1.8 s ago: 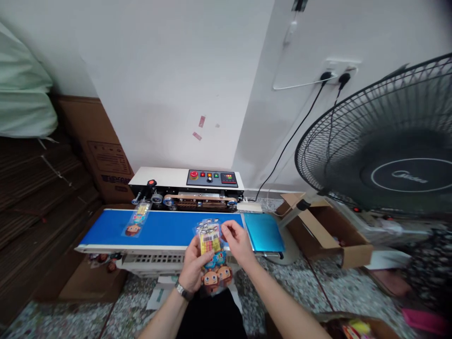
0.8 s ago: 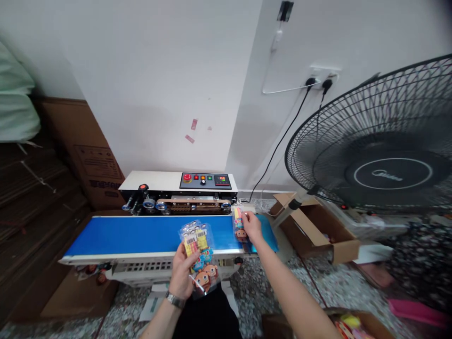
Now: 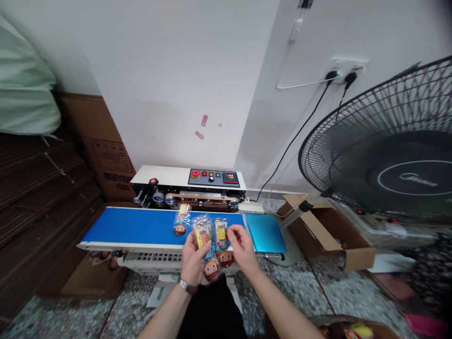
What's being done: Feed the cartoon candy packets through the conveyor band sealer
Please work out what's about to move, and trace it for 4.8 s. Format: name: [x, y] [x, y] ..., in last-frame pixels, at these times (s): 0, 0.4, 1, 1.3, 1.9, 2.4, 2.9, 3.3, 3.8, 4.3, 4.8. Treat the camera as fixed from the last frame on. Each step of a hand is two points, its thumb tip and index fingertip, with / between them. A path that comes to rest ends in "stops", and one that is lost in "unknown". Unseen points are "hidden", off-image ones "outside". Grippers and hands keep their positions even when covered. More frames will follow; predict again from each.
bunch of cartoon candy packets: [206, 249] [203, 249] [207, 252] [210, 254] [203, 251] [209, 252] [204, 253] [208, 251] [207, 249] [207, 251] [192, 254]
cartoon candy packet: [223, 242] [239, 232] [224, 224] [224, 224] [224, 224] hidden hidden hidden hidden hidden hidden
cartoon candy packet: hidden hidden hidden hidden [250, 226] [213, 216] [213, 216] [213, 216] hidden hidden hidden
cartoon candy packet: hidden hidden hidden hidden hidden hidden [249, 226] [224, 222] [224, 222] [224, 222] hidden
cartoon candy packet: hidden hidden hidden hidden hidden hidden hidden hidden [221, 243] [243, 220] [207, 220]
left hand: [211, 241]/[203, 230] [208, 242]/[200, 231] [208, 244]/[202, 233] [210, 246]/[206, 234] [204, 244]/[199, 234] [209, 245]/[204, 234] [206, 245]/[201, 235] [209, 243]/[204, 234] [210, 241]/[204, 231] [209, 244]/[204, 234] [193, 247]/[189, 237]
right hand: [228, 231]/[225, 232] [245, 222]/[243, 222] [231, 217]/[229, 213] [222, 230]/[220, 230] [255, 212]/[253, 214] [223, 228]/[219, 226] [254, 214]/[251, 215] [233, 217]/[231, 213] [229, 227]/[225, 224] [247, 209]/[245, 208] [206, 226]/[198, 218]

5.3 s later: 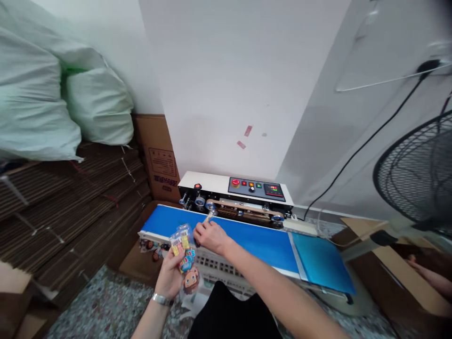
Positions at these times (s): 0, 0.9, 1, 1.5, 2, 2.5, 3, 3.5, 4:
bunch of cartoon candy packets: [185, 258] [240, 294] [242, 295] [245, 286] [245, 284] [250, 277] [245, 280] [246, 281] [250, 273]
cartoon candy packet: [208, 221] [252, 241] [259, 244] [276, 255] [282, 240] [237, 231] [237, 231] [237, 231] hidden
cartoon candy packet: hidden hidden hidden hidden hidden [262, 262] [296, 246] [290, 243] [248, 231]
left hand: [186, 252]/[184, 242] [244, 286]/[246, 259] [245, 285]/[247, 257] [248, 273]/[246, 257] [248, 272]/[243, 258] [254, 263]/[247, 250] [249, 267]/[242, 255] [250, 269]/[243, 257] [248, 253]/[248, 250]
right hand: [197, 236]/[197, 235] [251, 262]/[259, 236] [263, 256]/[266, 236] [279, 247]/[276, 245] [286, 232]/[285, 230] [261, 260]/[259, 260] [297, 233]/[296, 237] [290, 233]/[289, 233] [260, 261]/[255, 248]

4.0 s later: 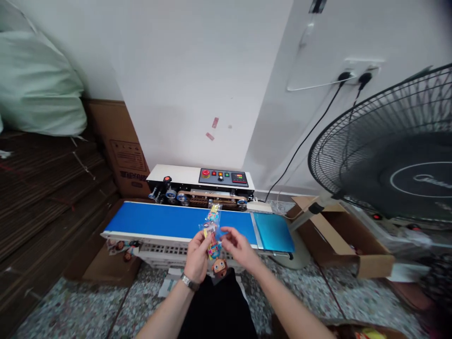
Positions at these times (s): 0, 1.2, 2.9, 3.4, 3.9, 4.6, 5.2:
bunch of cartoon candy packets: [215, 250] [250, 217] hidden hidden hidden hidden hidden
bunch of cartoon candy packets: hidden hidden outside outside outside outside [235, 281]
left hand: [212, 233]/[213, 231] [208, 251]/[208, 243] [223, 290]/[222, 278] [228, 295]/[226, 280] [227, 294]/[226, 279] [286, 320]/[289, 313] [219, 253]/[221, 242]
right hand: [224, 239]/[221, 229] [250, 216]/[252, 215] outside unknown

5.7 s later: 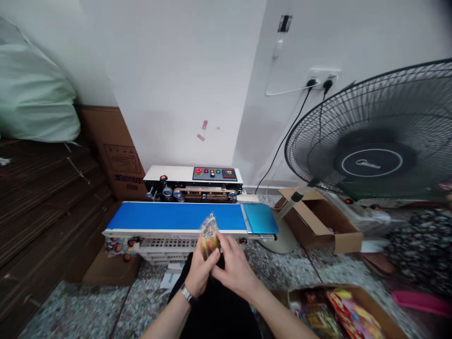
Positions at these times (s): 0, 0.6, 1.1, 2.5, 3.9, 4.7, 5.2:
bunch of cartoon candy packets: [210, 241] [209, 242] [205, 237] [199, 235] [203, 230] [212, 233] [209, 231]
cartoon candy packet: hidden hidden hidden [213, 231] [186, 206] [186, 206] hidden
cartoon candy packet: hidden hidden hidden hidden [244, 214] [202, 203] [202, 203]
left hand: [219, 249]/[214, 230] [208, 237]/[208, 227] [204, 230]/[204, 223] [202, 228]/[201, 221] [206, 226]/[202, 221] [215, 226]/[210, 218] [211, 227]/[206, 220]
right hand: [214, 260]/[214, 231] [213, 243]/[216, 222] [211, 243]/[210, 227] [211, 224]/[214, 217] [248, 203]/[247, 206] [218, 214]/[215, 219] [252, 200]/[250, 204]

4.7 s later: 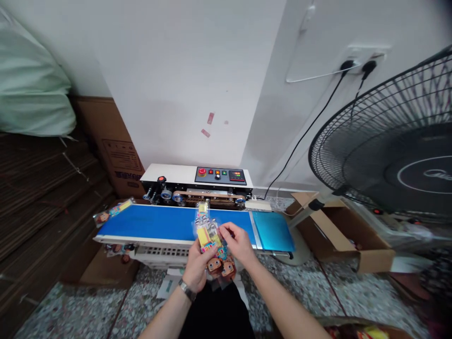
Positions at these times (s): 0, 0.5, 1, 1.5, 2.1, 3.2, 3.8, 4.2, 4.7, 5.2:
bunch of cartoon candy packets: [214, 252] [210, 249] [210, 249] [205, 247] [210, 253] [209, 251] [211, 251] [214, 249] [216, 248] [215, 244]
cartoon candy packet: hidden [256, 223] [223, 219] [223, 219] [223, 219] hidden hidden hidden hidden hidden
cartoon candy packet: hidden hidden hidden [218, 242] [227, 237] [228, 238] [239, 218] [205, 211] stops
right hand: [222, 229]/[218, 233] [262, 209]/[259, 213] [240, 216]/[237, 211] [225, 231]/[219, 230] [232, 231]/[228, 229] [230, 234]/[230, 226] [241, 214]/[244, 206] [228, 232]/[223, 233] [227, 230]/[224, 230] [253, 215]/[249, 215]

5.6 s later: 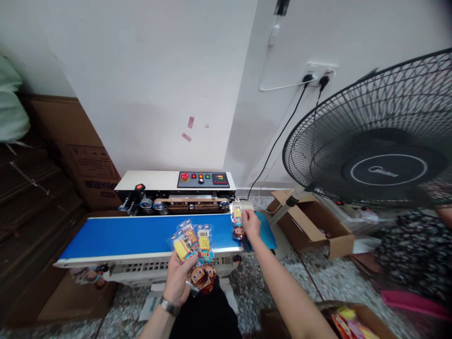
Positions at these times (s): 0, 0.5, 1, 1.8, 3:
cartoon candy packet: [237, 221] [199, 217] [199, 217] hidden hidden
cartoon candy packet: [206, 249] [206, 244] [233, 223] [163, 228] hidden
cartoon candy packet: hidden hidden hidden [238, 224] [134, 226]
left hand: [197, 253]/[191, 240] [199, 247]/[193, 237] [198, 253]/[192, 242] [200, 252]/[194, 241] [196, 243]/[198, 237]
right hand: [244, 211]/[241, 213] [213, 240]/[211, 238] [237, 212]/[236, 213] [241, 213]/[240, 214] [223, 218]/[224, 211]

